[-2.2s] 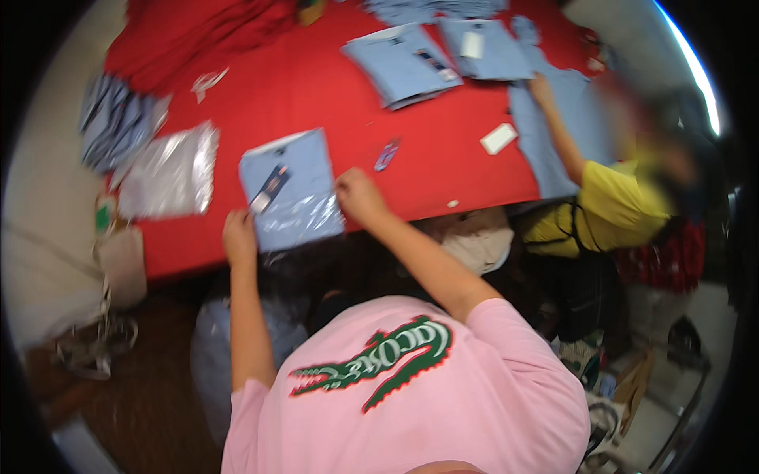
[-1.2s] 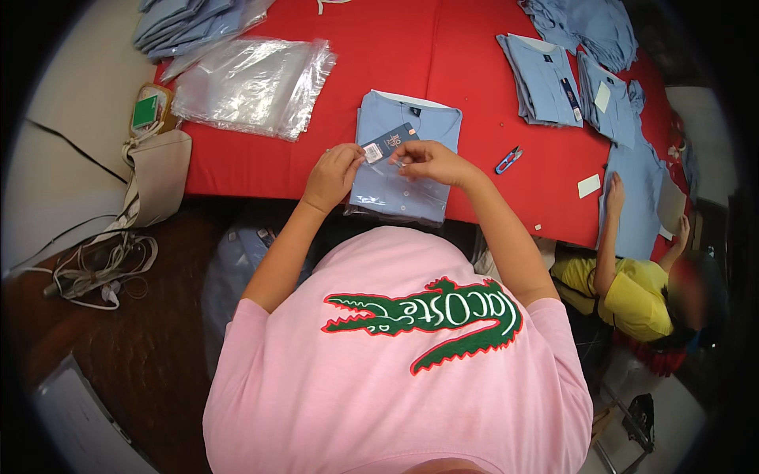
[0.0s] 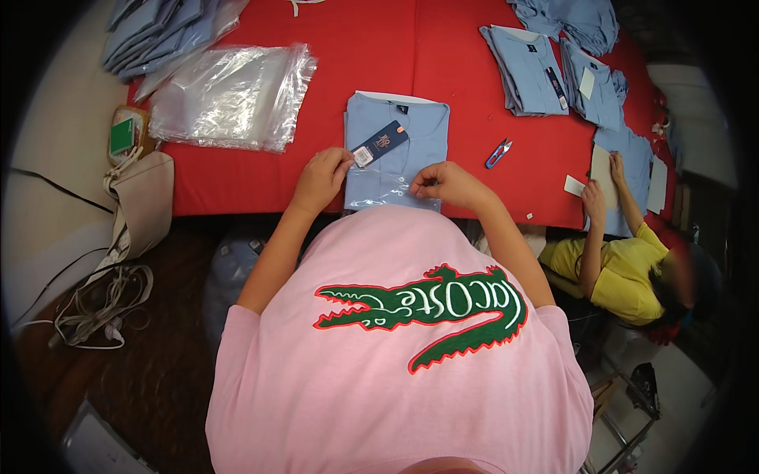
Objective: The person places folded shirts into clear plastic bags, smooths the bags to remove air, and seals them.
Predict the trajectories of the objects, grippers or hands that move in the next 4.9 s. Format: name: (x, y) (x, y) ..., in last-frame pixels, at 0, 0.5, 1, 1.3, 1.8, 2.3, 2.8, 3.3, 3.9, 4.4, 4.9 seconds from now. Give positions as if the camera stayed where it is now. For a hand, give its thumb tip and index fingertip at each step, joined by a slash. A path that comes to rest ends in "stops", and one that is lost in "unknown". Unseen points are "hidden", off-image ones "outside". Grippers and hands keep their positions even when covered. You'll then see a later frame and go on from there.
clear plastic bag: (394, 190) (398, 184) (397, 178) (398, 184) (402, 186) (401, 179) (399, 166) (403, 175) stops
blue thread snips: (498, 154) (498, 154) (498, 154) (498, 154) (498, 154) (498, 154) (498, 154) (504, 154) (414, 99) (408, 105) (409, 105)
left hand: (350, 161)/(346, 158) (349, 156)/(344, 154) (350, 142)/(348, 139) (359, 152)/(356, 152) (390, 170)/(385, 168) (351, 141)/(345, 137) (363, 117)/(361, 101) (415, 139)/(412, 125) (388, 116)/(383, 111) stops
right hand: (422, 192)/(416, 189) (431, 158)/(428, 151) (440, 144)/(441, 142) (440, 146)/(441, 142) (441, 153)/(439, 149) (445, 133)/(448, 133) (459, 118)/(469, 102) (503, 160)/(510, 154) (409, 112)/(411, 100) (407, 119)/(409, 108) (406, 117)/(407, 109)

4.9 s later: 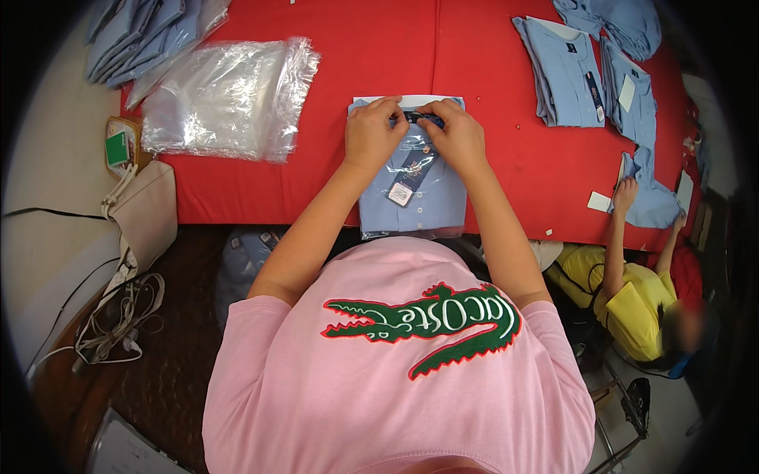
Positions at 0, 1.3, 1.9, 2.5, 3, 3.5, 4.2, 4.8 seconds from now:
folded light blue shirt with hang tag: (409, 167) (411, 166) (411, 167) (408, 165) (409, 167) (409, 158) (417, 142) (397, 107)
clear plastic bag: (410, 190) (411, 188) (412, 189) (412, 188) (411, 197) (408, 183) (423, 151) (397, 120)
blue thread snips: (425, 117) (390, 132) (394, 129) (530, 156) stops
left hand: (403, 118)/(396, 118) (366, 103)/(357, 104) (368, 103)/(357, 102) (379, 157)/(374, 141) (383, 173)/(380, 167) (375, 127)/(370, 125) (366, 48)/(358, 45) (349, 209)/(359, 202)
right hand: (422, 122)/(424, 112) (381, 133)/(396, 121) (388, 128)/(400, 121) (488, 135)/(499, 126) (458, 174)/(467, 172) (452, 134)/(462, 131) (511, 60)/(512, 56) (458, 206)/(457, 202)

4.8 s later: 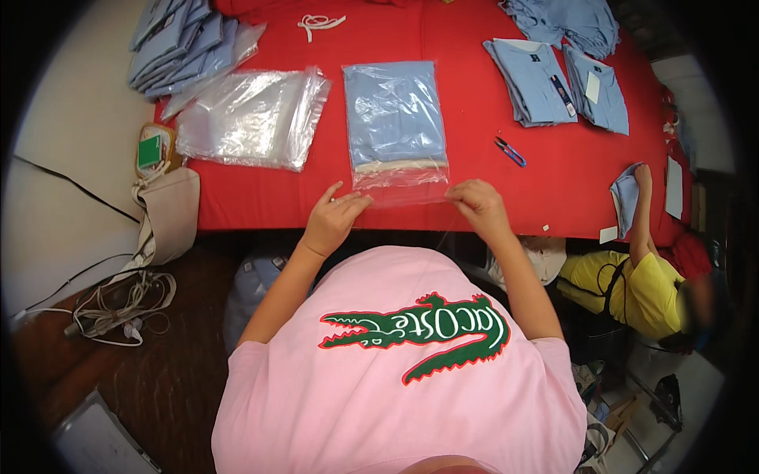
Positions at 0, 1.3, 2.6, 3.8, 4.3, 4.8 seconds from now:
folded light blue shirt with hang tag: (395, 116) (408, 128) (399, 128) (405, 118) (396, 178) (422, 149)
clear plastic bag: (396, 128) (407, 143) (399, 128) (405, 118) (396, 178) (422, 149)
left hand: (358, 206)/(367, 198) (418, 183)/(433, 155) (362, 147)/(356, 133) (380, 169)/(388, 142) (353, 157)/(360, 162) (396, 181)/(394, 157)
right hand: (455, 199)/(453, 194) (450, 227)/(448, 222) (443, 143)/(448, 135) (434, 161)/(429, 150) (465, 146)/(464, 147) (450, 193)/(446, 178)

